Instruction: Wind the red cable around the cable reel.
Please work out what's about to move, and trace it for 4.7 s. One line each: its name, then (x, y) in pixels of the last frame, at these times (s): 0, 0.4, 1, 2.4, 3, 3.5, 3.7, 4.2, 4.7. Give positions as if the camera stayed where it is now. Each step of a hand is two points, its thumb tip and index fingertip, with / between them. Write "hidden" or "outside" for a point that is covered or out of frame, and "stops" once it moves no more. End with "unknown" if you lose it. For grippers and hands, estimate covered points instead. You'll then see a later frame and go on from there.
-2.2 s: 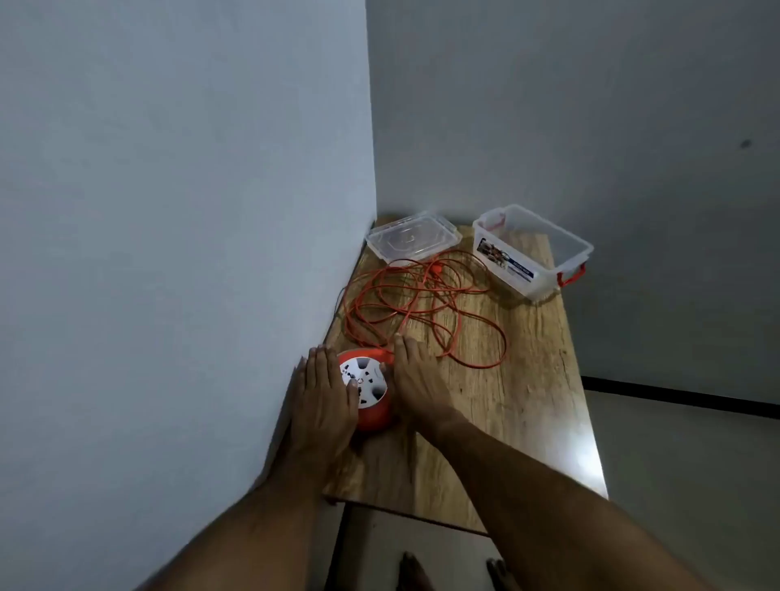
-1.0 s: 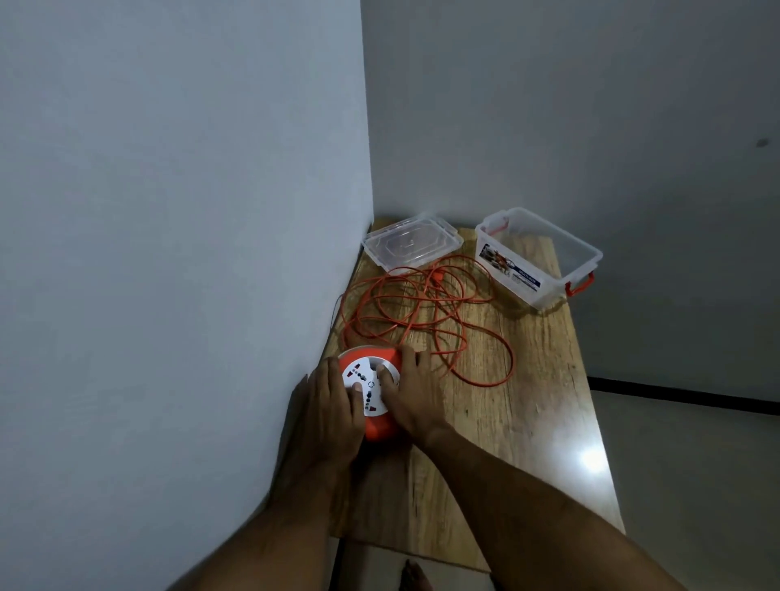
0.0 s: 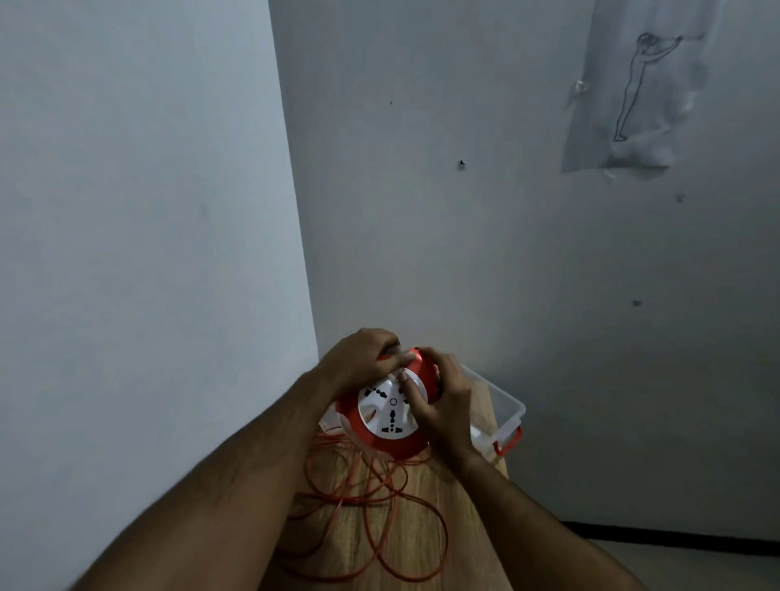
red and white cable reel: (390, 405) (384, 403) (380, 440) (374, 438) (380, 434) (388, 421) (386, 420) (384, 420) (378, 416)
red cable: (369, 497) (360, 497) (348, 501) (354, 499) stops
left hand: (413, 354)/(396, 361) (399, 352)/(382, 369) (397, 390)/(377, 403) (386, 386)/(379, 402) (392, 382)/(378, 399) (392, 372)/(374, 392) (393, 374)/(372, 393) (394, 372)/(378, 391) (389, 368)/(374, 383)
right hand: (404, 375)/(420, 352) (389, 406)/(400, 377) (365, 447)/(383, 414) (393, 461)/(367, 436) (387, 460)/(375, 417) (381, 401)/(405, 411) (390, 398)/(391, 412) (397, 443)/(367, 428) (383, 453)/(366, 427)

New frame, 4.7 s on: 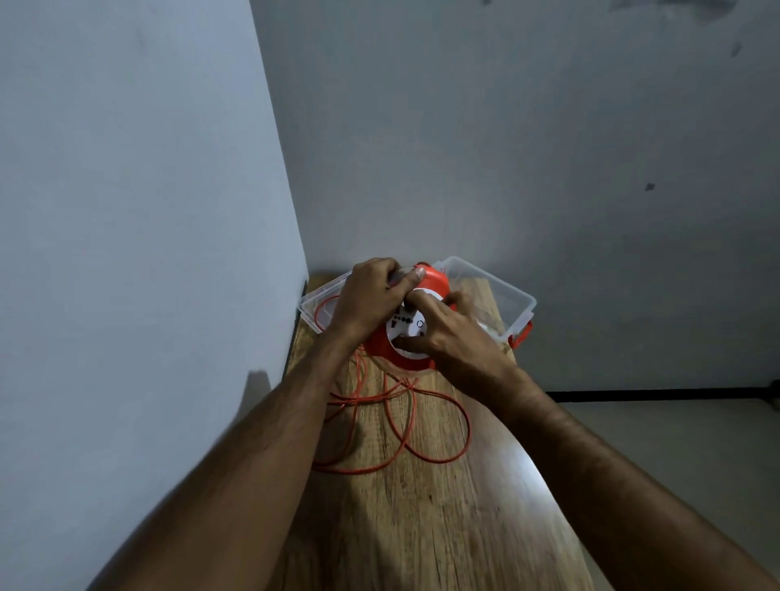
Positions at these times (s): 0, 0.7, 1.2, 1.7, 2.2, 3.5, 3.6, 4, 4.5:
red and white cable reel: (409, 320) (420, 307) (420, 311) (424, 307) (421, 314) (428, 315) (431, 314) (438, 311) (434, 308)
left hand: (420, 268)/(400, 286) (416, 259)/(399, 287) (422, 263)/(404, 291) (426, 259)/(413, 284) (441, 264)/(413, 282) (442, 266)/(419, 279) (442, 264)/(422, 275) (441, 265)/(421, 275) (438, 260)/(419, 271)
right hand: (419, 358)/(398, 333) (402, 303)/(429, 288) (422, 306)/(425, 305) (417, 334)/(431, 288) (402, 311)/(434, 298) (427, 333)/(422, 299) (417, 329)/(430, 293) (431, 294)/(440, 315) (416, 318)/(418, 309)

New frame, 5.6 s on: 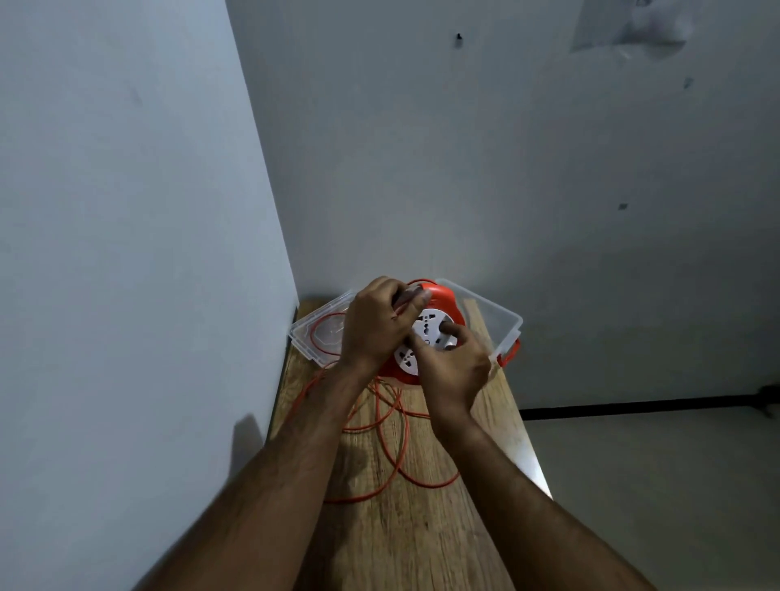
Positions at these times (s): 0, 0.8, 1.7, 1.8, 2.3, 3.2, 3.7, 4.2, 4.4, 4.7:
right hand: (408, 327)/(441, 318) (424, 362)/(414, 314) (418, 323)/(446, 320) (412, 320)/(441, 316) (423, 361)/(421, 315) (418, 313)/(421, 325) (439, 359)/(417, 325) (404, 348)/(427, 304) (401, 346)/(424, 308) (412, 329)/(445, 311)

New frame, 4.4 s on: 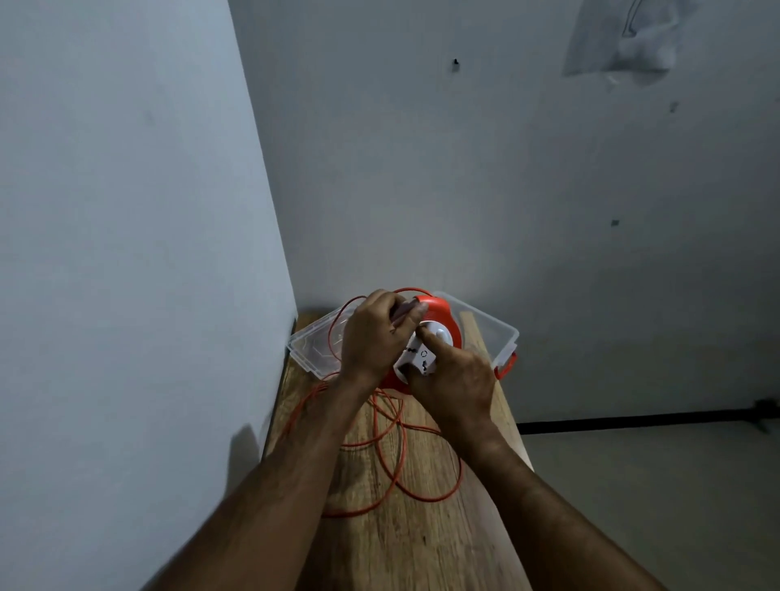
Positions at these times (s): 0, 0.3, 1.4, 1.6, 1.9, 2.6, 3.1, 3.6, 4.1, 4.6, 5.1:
red and white cable reel: (423, 346) (427, 345) (427, 348) (428, 348) (437, 342) (430, 345) (428, 348) (436, 356) (426, 347) (422, 351) (434, 349)
left hand: (420, 305)/(405, 309) (423, 304)/(409, 311) (432, 308)/(416, 311) (429, 307)/(413, 311) (432, 305)/(416, 307) (427, 305)/(413, 310) (427, 305)/(412, 316) (436, 315)/(419, 319) (425, 306)/(410, 313) (428, 308)/(411, 316) (431, 310)/(416, 313)
right hand: (399, 359)/(422, 321) (410, 343)/(443, 325) (408, 366)/(433, 331) (404, 361)/(428, 334) (429, 323)/(440, 344) (434, 374)/(410, 356) (416, 366)/(421, 334) (426, 347)/(440, 354) (416, 372)/(411, 354) (405, 365)/(427, 338) (432, 333)/(452, 361)

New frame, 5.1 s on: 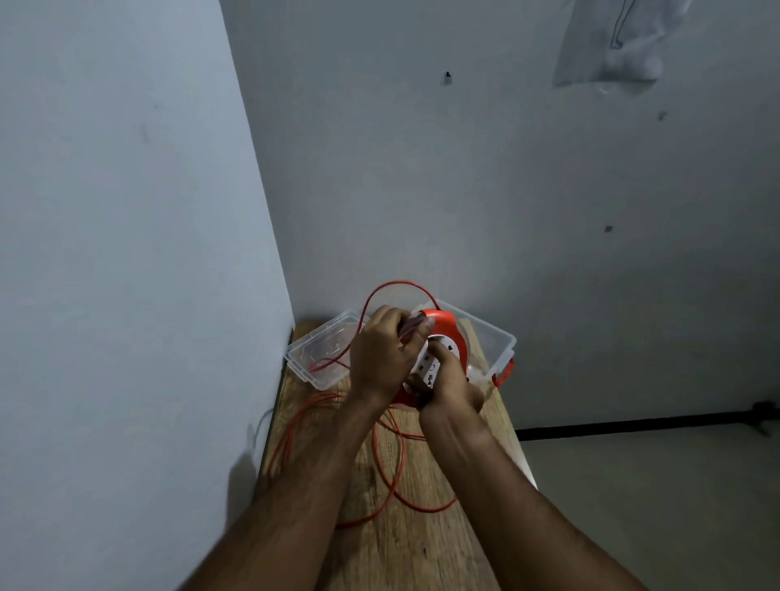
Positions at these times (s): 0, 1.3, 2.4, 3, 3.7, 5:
right hand: (429, 342)/(450, 370) (416, 372)/(420, 341) (438, 398)/(417, 352) (398, 365)/(422, 337) (424, 355)/(447, 356) (429, 339)/(437, 373)

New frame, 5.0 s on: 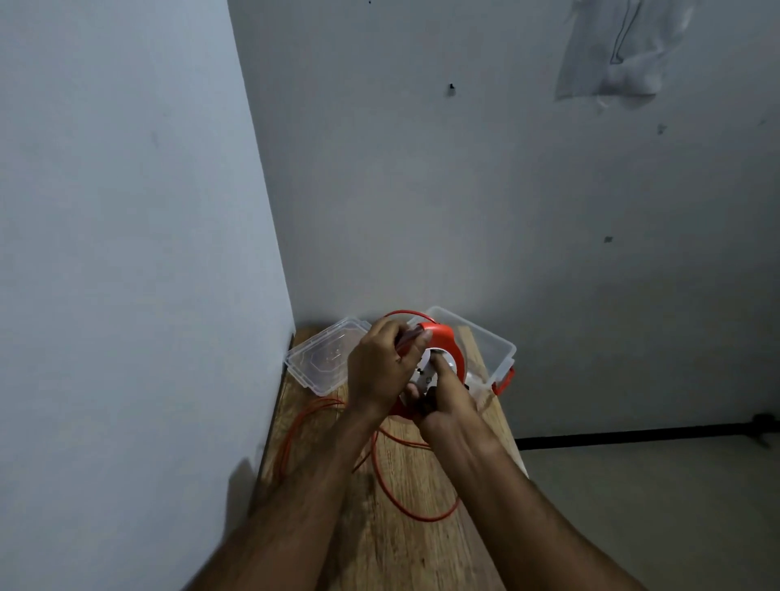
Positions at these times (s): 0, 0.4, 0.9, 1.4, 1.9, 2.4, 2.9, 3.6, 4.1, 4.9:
right hand: (430, 347)/(438, 380) (420, 374)/(422, 363) (412, 395)/(409, 371) (421, 366)/(452, 354) (421, 366)/(445, 363) (410, 392)/(425, 353) (403, 365)/(431, 344) (425, 362)/(442, 361) (411, 396)/(407, 377) (418, 368)/(439, 362)

